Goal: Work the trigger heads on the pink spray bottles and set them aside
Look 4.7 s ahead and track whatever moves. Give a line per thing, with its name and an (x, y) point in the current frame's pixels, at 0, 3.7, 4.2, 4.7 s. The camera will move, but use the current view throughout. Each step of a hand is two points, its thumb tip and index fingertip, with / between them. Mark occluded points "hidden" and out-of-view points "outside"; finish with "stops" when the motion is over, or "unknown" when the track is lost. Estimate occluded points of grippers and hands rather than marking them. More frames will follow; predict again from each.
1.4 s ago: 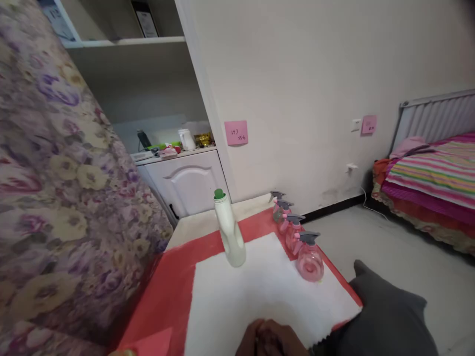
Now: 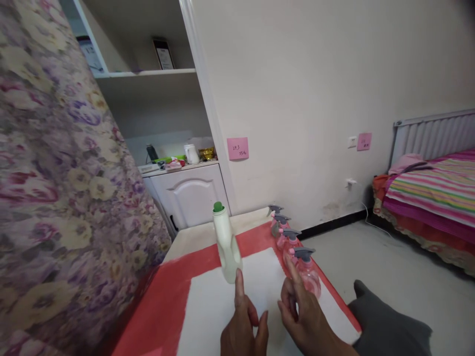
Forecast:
white detergent jug with green spout: (227, 246) (216, 273) stops
left hand: (255, 310)/(231, 276) (220, 299)/(213, 291) unknown
right hand: (284, 302)/(290, 258) (277, 333)/(282, 333) (309, 289)/(315, 265) (309, 291)/(315, 266)

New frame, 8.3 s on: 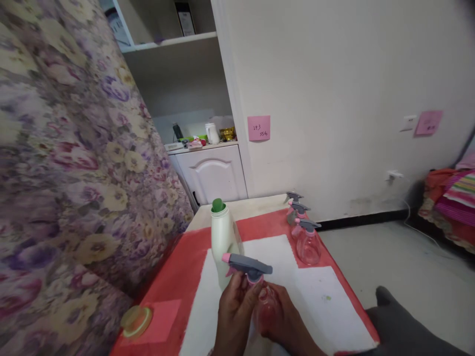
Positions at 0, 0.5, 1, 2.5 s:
grey and pink trigger head: (249, 267) (261, 264) (248, 331) (211, 292)
left hand: (259, 281)/(256, 268) (267, 288)/(267, 287) (249, 353)/(249, 319) (197, 307)/(209, 292)
right hand: (263, 322)/(267, 284) (265, 330)/(266, 287) (264, 330)/(266, 294) (274, 333)/(273, 294)

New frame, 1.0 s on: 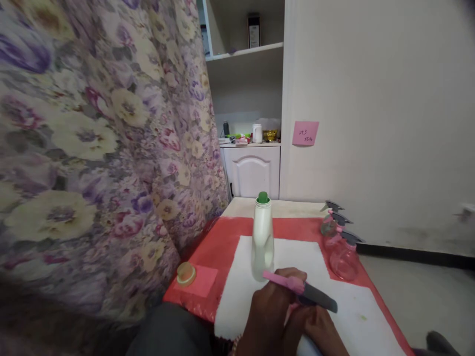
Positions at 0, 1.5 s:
grey and pink trigger head: (304, 292) (242, 268)
left hand: (304, 308)/(307, 283) (230, 276)/(240, 267)
right hand: (293, 313)/(296, 284) (300, 321)/(301, 287)

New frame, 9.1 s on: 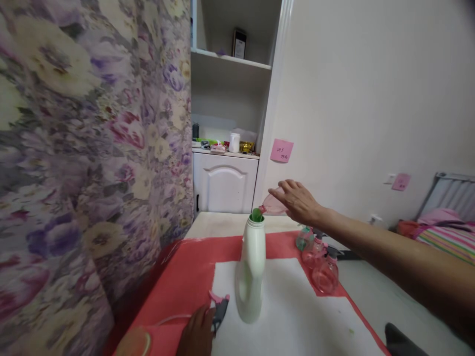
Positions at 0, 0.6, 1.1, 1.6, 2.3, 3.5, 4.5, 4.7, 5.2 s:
clear pink spray bottle: (275, 205) (272, 203) (269, 204) (270, 209) (293, 326) outside (293, 351) (290, 354) (294, 352)
grey and pink trigger head: (220, 311) (220, 311) (220, 311) (220, 311) (220, 311) (277, 280) (292, 310) (291, 317) (293, 313)
left hand: (203, 331)/(213, 312) (202, 330)/(213, 311) (204, 330)/(213, 311) (203, 330)/(212, 311) (199, 330)/(212, 311) (299, 294)/(272, 280) (306, 328)/(296, 317) (307, 326)/(293, 322) (303, 326)/(295, 321)
right hand: (289, 203)/(270, 192) (281, 201)/(264, 193) (275, 203)/(261, 198) (276, 206)/(261, 201) (294, 348)/(289, 298) outside/(287, 323) outside/(290, 322) stops

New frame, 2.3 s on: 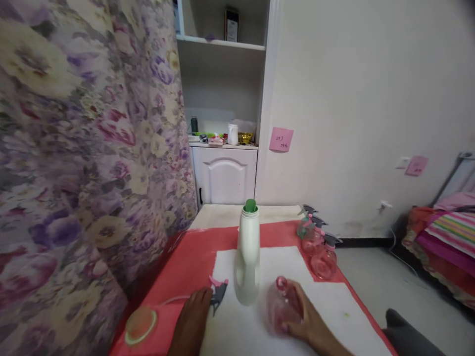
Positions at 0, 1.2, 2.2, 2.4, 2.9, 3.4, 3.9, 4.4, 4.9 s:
clear pink spray bottle: (284, 308) (278, 333) (283, 329) (281, 331) (285, 330) (283, 333) (292, 331) (301, 341) (296, 348)
grey and pink trigger head: (218, 294) (252, 268) (280, 294) (279, 300) (282, 296) stops
left hand: (201, 309)/(213, 293) (274, 281)/(252, 267) (293, 310)/(284, 300) (293, 309)/(282, 305) (291, 308)/(284, 304) (293, 312)/(286, 296) (291, 308)/(287, 302) (291, 309)/(287, 304) (288, 320)/(283, 303)
right hand: (283, 327)/(282, 283) outside/(280, 304) outside/(283, 304) outside/(281, 303) outside/(283, 302) outside/(280, 301) outside/(281, 300) (293, 309)/(283, 299) (289, 309)/(283, 310)

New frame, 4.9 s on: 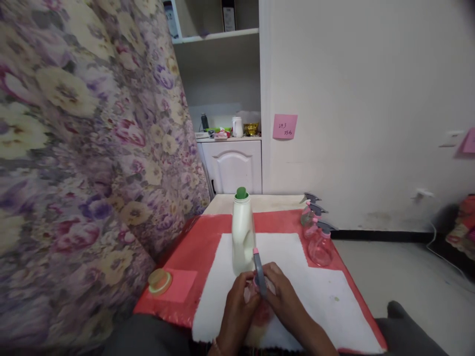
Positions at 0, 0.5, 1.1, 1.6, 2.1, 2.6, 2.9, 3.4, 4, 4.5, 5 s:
clear pink spray bottle: (261, 311) (259, 310) (258, 308) (257, 308) (258, 307) (258, 307) (259, 307) (259, 307) (260, 306) (260, 305) (263, 302)
left hand: (260, 291)/(259, 277) (256, 291)/(255, 274) (260, 270)/(257, 279) (261, 270)/(257, 278) (262, 272)/(257, 280) (262, 271)/(256, 279) (262, 272)/(256, 279) (262, 271)/(257, 279) (262, 272)/(257, 278) (262, 270)/(259, 275) (256, 282)/(259, 274)
right hand: (259, 282)/(253, 282) (256, 286)/(253, 283) (256, 285)/(255, 283) (254, 279)/(257, 279) (256, 276)/(258, 276) (257, 279)/(256, 275) (258, 280)/(257, 279) (258, 278)/(257, 278) (258, 278)/(256, 277) (254, 285)/(256, 276) (259, 307)/(264, 274)

